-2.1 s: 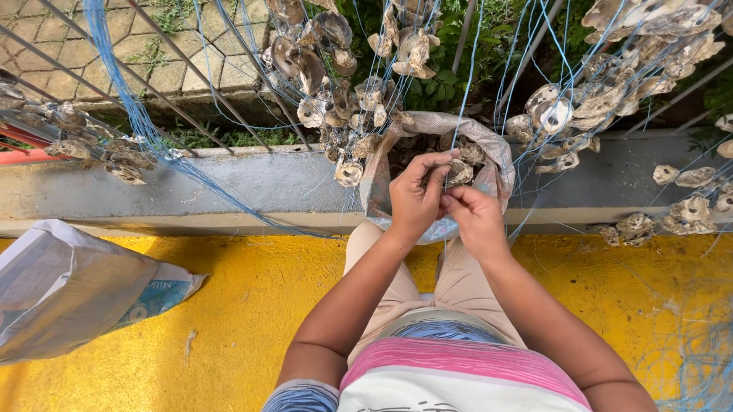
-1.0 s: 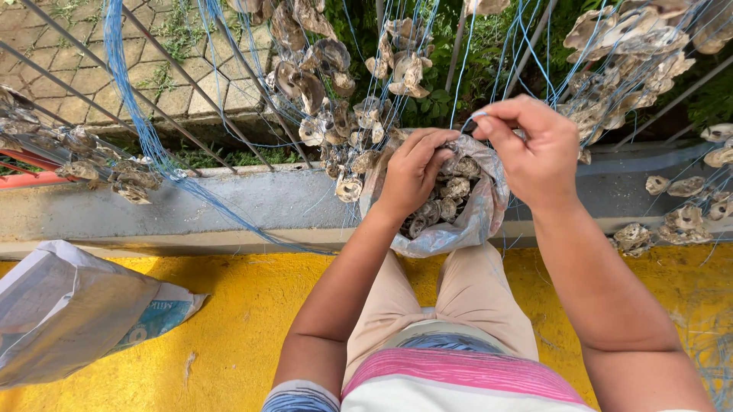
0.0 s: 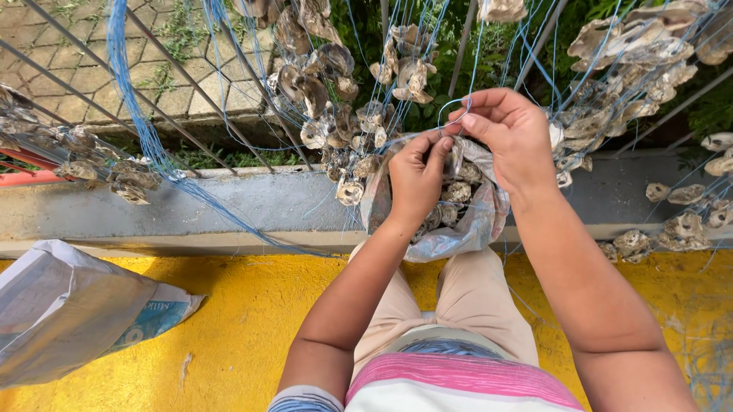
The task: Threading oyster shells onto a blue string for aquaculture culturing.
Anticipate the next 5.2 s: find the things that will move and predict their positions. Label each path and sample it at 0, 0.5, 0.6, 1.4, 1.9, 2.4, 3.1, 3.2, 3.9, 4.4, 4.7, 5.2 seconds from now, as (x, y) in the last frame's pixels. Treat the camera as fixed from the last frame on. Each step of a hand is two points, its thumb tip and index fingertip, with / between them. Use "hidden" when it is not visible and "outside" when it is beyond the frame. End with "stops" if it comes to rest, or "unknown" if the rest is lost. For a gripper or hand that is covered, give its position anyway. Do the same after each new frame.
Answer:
blue string: (449, 105) (463, 102) (465, 102) (452, 144) (435, 167) (457, 106) (469, 122) (469, 125) (471, 133) (453, 214) (506, 212) (475, 219)
large oval gray oyster shell: (454, 154) (453, 147) (452, 147) (440, 140) (432, 125) (446, 139) (458, 147) (459, 153) (464, 146) (448, 118) stops
left hand: (448, 140)/(453, 133) (445, 132)/(449, 116) (446, 132)/(452, 116) (435, 126)/(440, 113) (429, 123)/(431, 108) (443, 124)/(450, 111) (458, 133)/(464, 121) (461, 137)/(467, 126) (475, 153)/(469, 138) (427, 169)/(429, 163) (429, 167)/(433, 163) (427, 172)/(429, 176)
right hand: (472, 112)/(469, 101) (471, 118)/(464, 97) (478, 125)/(469, 101) (492, 205)/(497, 180) (473, 223)/(452, 220) (472, 175)/(463, 154) (455, 188)/(447, 179) (452, 190)/(447, 183) (463, 197)/(454, 189) (478, 248)/(471, 243) (598, 268)/(587, 253) (509, 230)/(513, 221)

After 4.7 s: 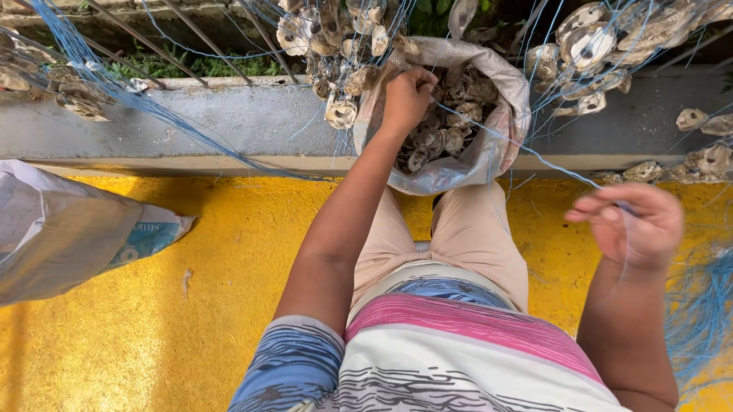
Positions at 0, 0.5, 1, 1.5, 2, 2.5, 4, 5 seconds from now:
blue string: (515, 144) (478, 153) (480, 148) (471, 131) (444, 142) (454, 135) (449, 156) (448, 132)
small round oyster shell: hidden hidden hidden (452, 127) (431, 117) (422, 127) (439, 151) (429, 153)
left hand: (427, 84)/(431, 79) (424, 90)/(426, 95) (414, 122)/(413, 120) (447, 118)/(445, 115) (420, 120)/(436, 117) (421, 128)/(431, 121) (446, 153)/(451, 145) (437, 150)/(443, 135)
right hand: (611, 212)/(603, 195) (516, 167)/(522, 156) (518, 157)/(512, 150) (460, 138)/(461, 133) (441, 150)/(443, 129) (470, 144)/(466, 148) (474, 167)/(458, 163) (442, 185)/(435, 174)

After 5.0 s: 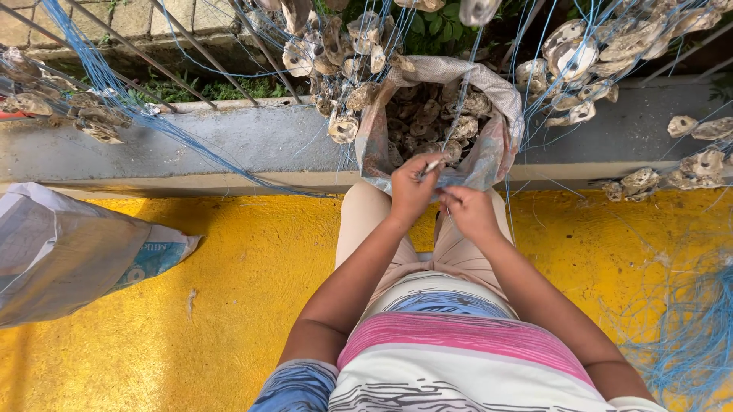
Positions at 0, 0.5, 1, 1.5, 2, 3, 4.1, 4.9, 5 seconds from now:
blue string: (447, 149) (443, 129) (442, 136) (455, 145) (449, 141) (455, 139) (453, 134) stops
small round oyster shell: (429, 168) (441, 158) (444, 162) (457, 171) (446, 189) (444, 177) (448, 166) (435, 158) (437, 156)
left hand: (437, 165)/(442, 152) (437, 161)/(440, 148) (435, 157)/(433, 144) (445, 171)/(444, 157) (443, 162)/(448, 174) (446, 153)/(439, 161) (441, 155)/(444, 163) (435, 146)/(449, 152) (436, 147)/(449, 153)
right hand: (443, 199)/(436, 189) (697, 213)/outside (444, 194)/(440, 187) (466, 177)/(463, 177) (458, 136)/(460, 131) (455, 141)/(448, 133) (447, 200)/(444, 195) (437, 218)/(435, 215) (436, 218)/(435, 214)

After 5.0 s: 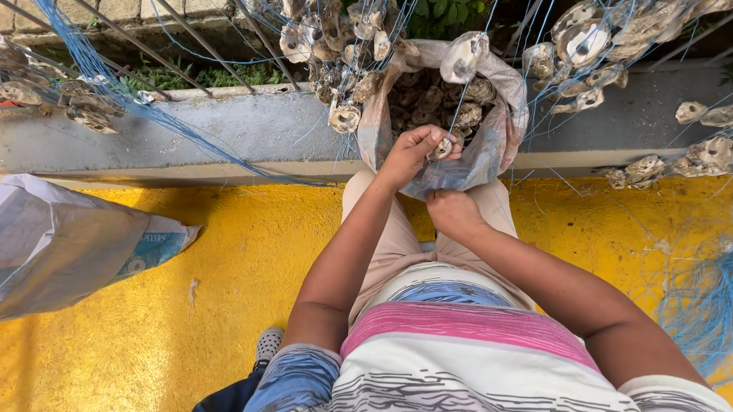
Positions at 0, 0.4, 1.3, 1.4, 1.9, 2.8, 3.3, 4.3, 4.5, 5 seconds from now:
blue string: (452, 124) (449, 121) (513, 185) (505, 165) (520, 159) (520, 154) (508, 149) (506, 141) (481, 142) (486, 143)
small round oyster shell: (441, 147) (438, 142) (441, 91) (490, 47) stops
left hand: (438, 136)/(453, 142) (448, 146)/(450, 139) (438, 110)/(430, 108) (439, 114)/(423, 96) (425, 144)/(425, 142) (434, 102)/(433, 93) (409, 127)/(410, 122) (445, 144)/(449, 138) (442, 153)/(452, 146) (448, 158)/(440, 155)
right hand: (438, 208)/(437, 205) (435, 207)/(435, 202) (588, 235)/(580, 225) (553, 218)/(549, 211) (536, 208)/(528, 202) (542, 204)/(538, 197) (540, 202)/(536, 195) (513, 148)/(511, 140) (500, 144)/(496, 134) (504, 147)/(500, 139)

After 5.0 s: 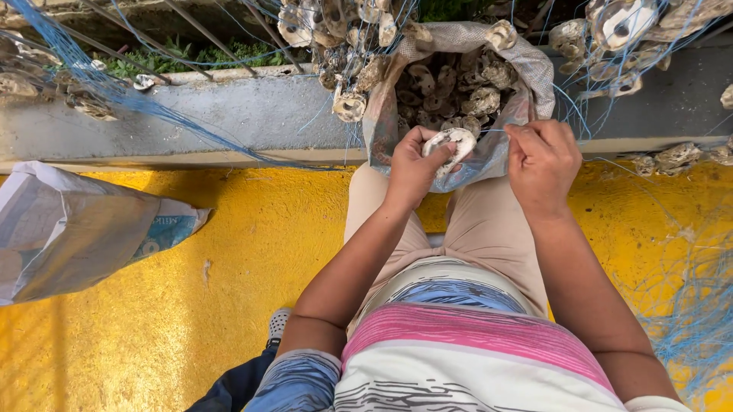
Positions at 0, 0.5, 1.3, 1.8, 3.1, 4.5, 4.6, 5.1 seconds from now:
blue string: (493, 130) (481, 143) (473, 157) (483, 173) (488, 194) (466, 168) stops
white oyster shell: (450, 148) (449, 157) (439, 157) (455, 185) (444, 192) (453, 211) (455, 211) (448, 212)
left hand: (452, 146)/(444, 142) (449, 150)/(455, 143) (433, 155)/(453, 148) (458, 179)/(452, 175) (440, 196)/(449, 176) (461, 206)/(463, 200) (463, 208)/(464, 200) (456, 201)/(460, 199)
right hand: (512, 135)/(508, 127) (498, 146)/(493, 139) (492, 169)/(482, 153) (462, 190)/(467, 166) (541, 199)/(545, 198) (472, 169)/(472, 165) stops

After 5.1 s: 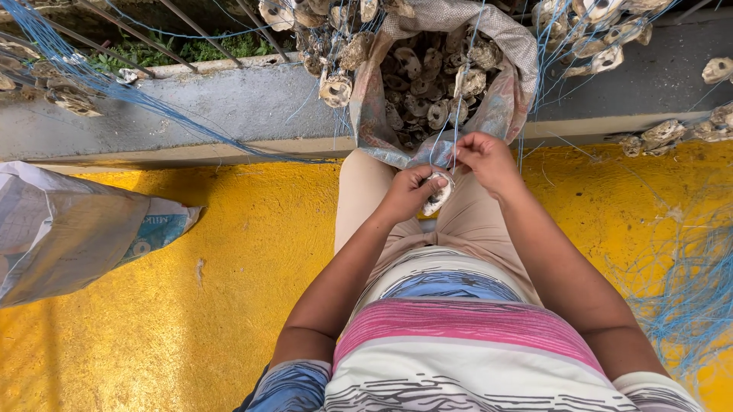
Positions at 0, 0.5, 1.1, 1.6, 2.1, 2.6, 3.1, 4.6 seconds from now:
blue string: (454, 147) (457, 158) (443, 165) (437, 157) (425, 168) (444, 171) (447, 189) (441, 180)
white oyster shell: (438, 192) (440, 186) (430, 191) (427, 191) (417, 196) stops
left hand: (445, 181)/(449, 179) (442, 180)/(441, 171) (437, 180)/(440, 176) (434, 180)/(436, 175) (422, 186)/(420, 183) (421, 184)/(421, 181) (423, 187)/(422, 187) (426, 188)/(432, 176)
right hand: (457, 147)/(458, 146) (456, 161)/(450, 158) (452, 225)/(450, 223) (442, 197)/(439, 198) (431, 203)/(430, 204) (467, 171)/(470, 169) (452, 171)/(441, 165) (451, 194)/(447, 188)

